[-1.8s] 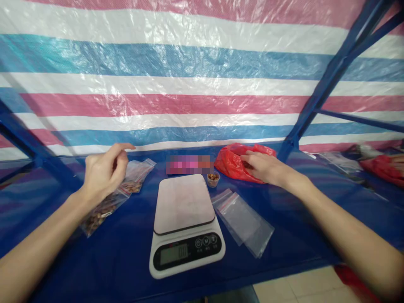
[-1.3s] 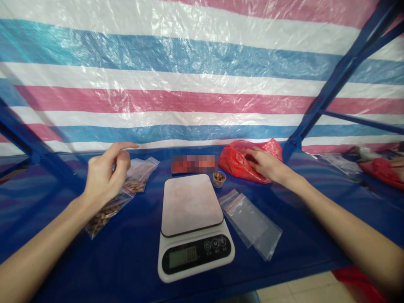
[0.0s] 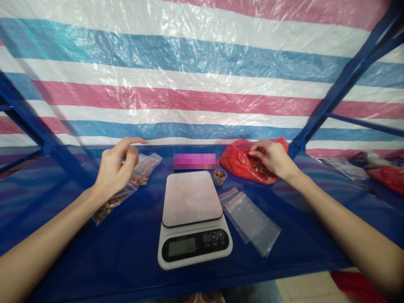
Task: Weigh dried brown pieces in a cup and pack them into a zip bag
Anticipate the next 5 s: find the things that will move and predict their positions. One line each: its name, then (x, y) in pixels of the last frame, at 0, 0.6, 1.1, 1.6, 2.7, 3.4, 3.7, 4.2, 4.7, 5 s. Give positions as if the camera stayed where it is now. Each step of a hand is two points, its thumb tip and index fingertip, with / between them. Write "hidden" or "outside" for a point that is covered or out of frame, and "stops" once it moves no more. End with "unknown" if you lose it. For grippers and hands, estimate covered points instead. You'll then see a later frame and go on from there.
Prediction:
right hand: (250, 151)/(252, 154) (219, 172)/(219, 175) (220, 170)/(216, 173) (230, 165)/(219, 166) (241, 170)/(220, 173) (238, 170)/(218, 172) (239, 165)/(227, 171) (255, 162)/(254, 171) (255, 155)/(250, 149) (258, 156)/(257, 162)

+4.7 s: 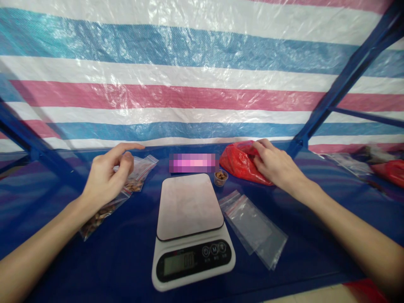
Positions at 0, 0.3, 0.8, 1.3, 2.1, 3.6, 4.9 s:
left hand: (132, 154)/(143, 150) (131, 153)/(140, 153) (132, 154)/(141, 152) (133, 155)/(143, 152) (135, 157)/(145, 152) (135, 164)/(148, 166) (133, 163)/(148, 165)
right hand: (256, 155)/(251, 148) (260, 156)/(259, 161) (260, 161)/(251, 159) (261, 160)/(254, 162) (224, 169)/(219, 173) (224, 170)/(224, 170) (233, 160)/(225, 158)

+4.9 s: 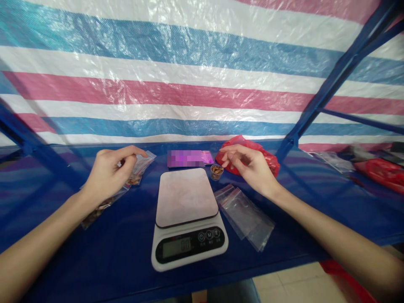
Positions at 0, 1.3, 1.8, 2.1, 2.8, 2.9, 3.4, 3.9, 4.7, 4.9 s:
clear zip bag: (251, 218) (251, 218) (251, 218) (251, 218) (252, 216) (248, 210) (240, 199) (235, 194) (237, 181) (227, 161)
left hand: (133, 156)/(146, 159) (134, 157)/(146, 160) (133, 157)/(146, 160) (134, 157)/(146, 160) (134, 155)/(146, 160) (134, 156)/(146, 161) (135, 158)/(147, 163) (140, 159)/(150, 164) (145, 145)/(156, 136) (185, 134)/(190, 126)
right hand: (228, 155)/(220, 153) (229, 158)/(220, 159) (229, 159)/(220, 163) (227, 179)/(227, 178) (234, 198)/(235, 195) (234, 191)/(236, 193) (231, 177)/(229, 188) (229, 171)/(225, 179) (234, 164)/(236, 164) (228, 144)/(224, 134)

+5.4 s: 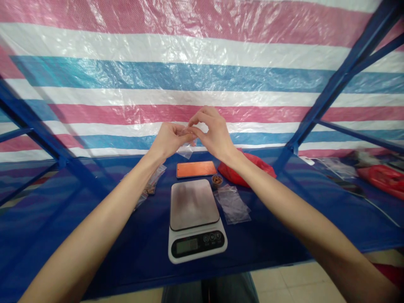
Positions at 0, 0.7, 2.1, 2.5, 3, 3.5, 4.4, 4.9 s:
clear zip bag: (187, 146) (188, 144) (191, 142) (191, 149) (193, 147) (193, 138) (192, 138) (188, 151)
left hand: (197, 135)/(194, 140) (199, 142)/(199, 147) (201, 142)/(200, 138) (204, 150)/(204, 144) (199, 149)/(201, 154) (199, 135)/(197, 142) (192, 137)/(195, 138) (191, 149)/(198, 149)
right hand: (189, 126)/(191, 128) (197, 134)/(199, 136) unknown

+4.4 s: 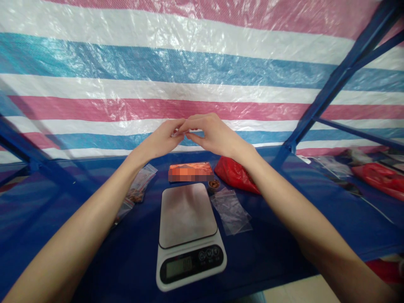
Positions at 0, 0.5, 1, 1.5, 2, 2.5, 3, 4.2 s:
small clear plastic cup: (213, 185) (213, 185) (213, 185) (213, 185) (213, 185) (181, 178) (176, 174) (214, 173)
clear zip bag: (185, 137) (180, 152) (175, 167) (170, 183) (169, 183) (171, 178) (171, 176) (163, 180)
left hand: (185, 135)/(189, 136) (184, 150)/(193, 149) (178, 175)/(180, 176) (178, 176)/(179, 177) (179, 175)/(177, 180) (177, 178)/(178, 175) (179, 178)/(177, 170) (183, 176)/(177, 174)
right hand: (188, 134)/(178, 138) (192, 164)/(183, 162) (193, 187)/(175, 189) (213, 196)/(209, 176) (212, 190)/(212, 180) (181, 191)/(184, 175) (177, 178)/(172, 176) (211, 179)/(215, 171)

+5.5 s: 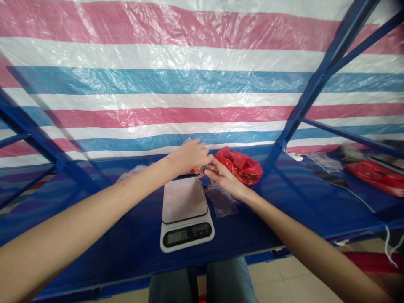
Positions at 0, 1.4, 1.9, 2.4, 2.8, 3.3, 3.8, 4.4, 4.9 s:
clear zip bag: (201, 162) (182, 164) (142, 176) (145, 181) (152, 171) stops
dried brown piece: hidden (225, 203) (225, 203) (225, 199) (210, 168) hidden hidden hidden hidden
left hand: (203, 161)/(206, 163) (196, 152)/(195, 149) (157, 166)/(150, 162) (153, 174)/(144, 165) (151, 172)/(144, 157) (149, 172)/(152, 162) (153, 174)/(157, 165) stops
right hand: (202, 171)/(200, 163) (209, 178)/(209, 173) (218, 177)/(217, 178) (224, 198)/(230, 201) (212, 167)/(212, 169) (218, 172)/(216, 174) (215, 169)/(212, 171) (211, 167)/(211, 170) (218, 178)/(217, 178)

